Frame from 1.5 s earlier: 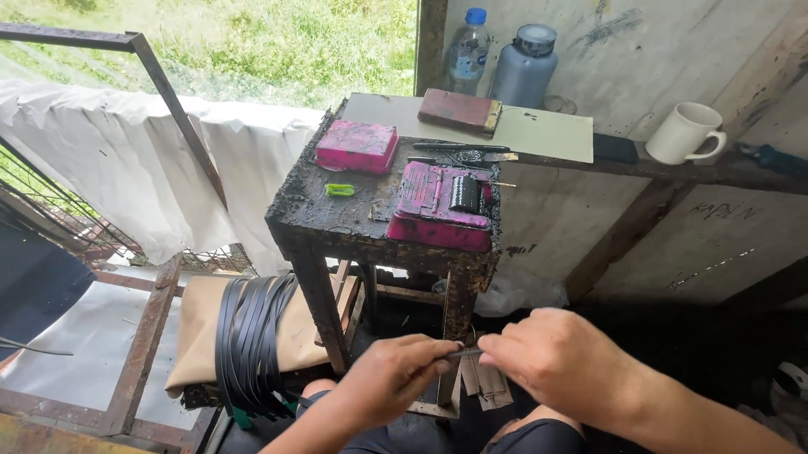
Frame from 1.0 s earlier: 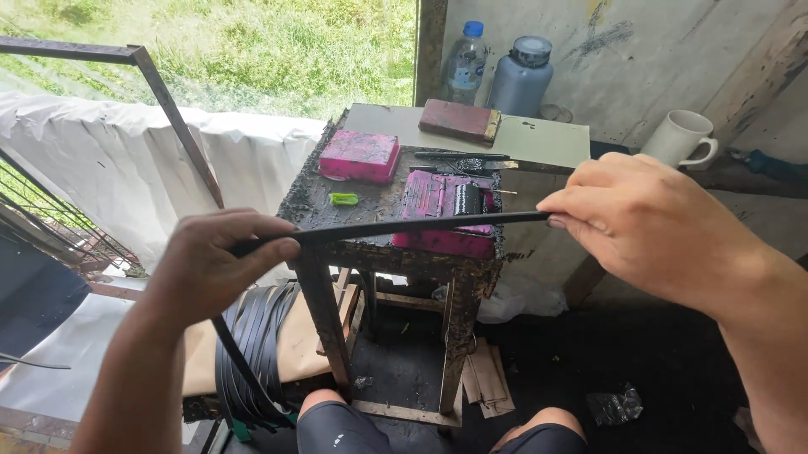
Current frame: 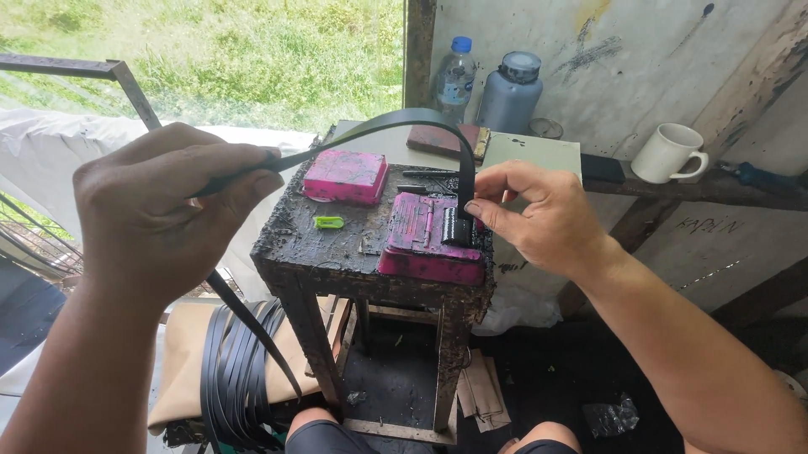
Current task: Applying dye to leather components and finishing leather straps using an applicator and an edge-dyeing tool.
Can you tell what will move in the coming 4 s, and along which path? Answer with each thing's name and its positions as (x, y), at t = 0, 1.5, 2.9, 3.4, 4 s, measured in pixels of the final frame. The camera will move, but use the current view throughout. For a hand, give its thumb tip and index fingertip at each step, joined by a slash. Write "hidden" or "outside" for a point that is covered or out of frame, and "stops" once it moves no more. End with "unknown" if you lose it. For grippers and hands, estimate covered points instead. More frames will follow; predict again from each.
long black leather strap: (288, 161) (228, 199) (262, 240) (262, 240) (451, 221)
left hand: (276, 174)/(265, 158) (210, 208)/(208, 190) (429, 220)/(431, 215) (430, 222)/(430, 219) (427, 226)/(424, 222)
right hand: (470, 208)/(472, 194) (449, 215)/(431, 207) (487, 218)/(474, 219) (550, 228)/(538, 229) (651, 241)/(641, 240)

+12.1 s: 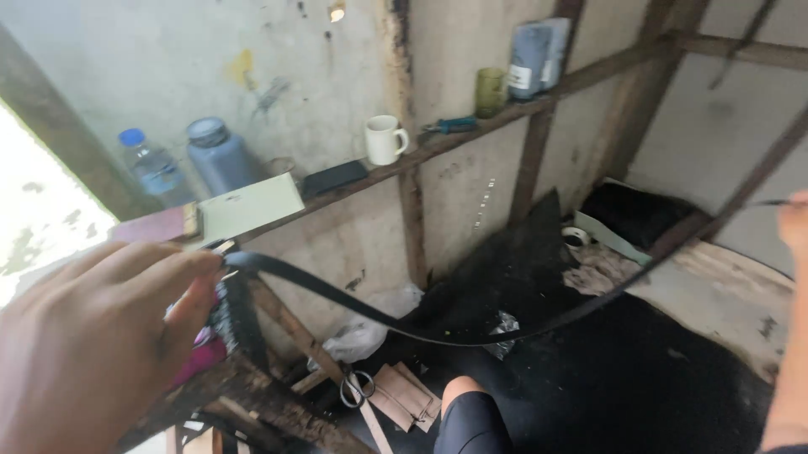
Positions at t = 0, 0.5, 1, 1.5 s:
long black leather strap: (505, 338) (481, 337) (554, 239) (627, 184)
left hand: (207, 274)/(214, 278) (337, 188)/(334, 205) (516, 72)/(522, 72) outside

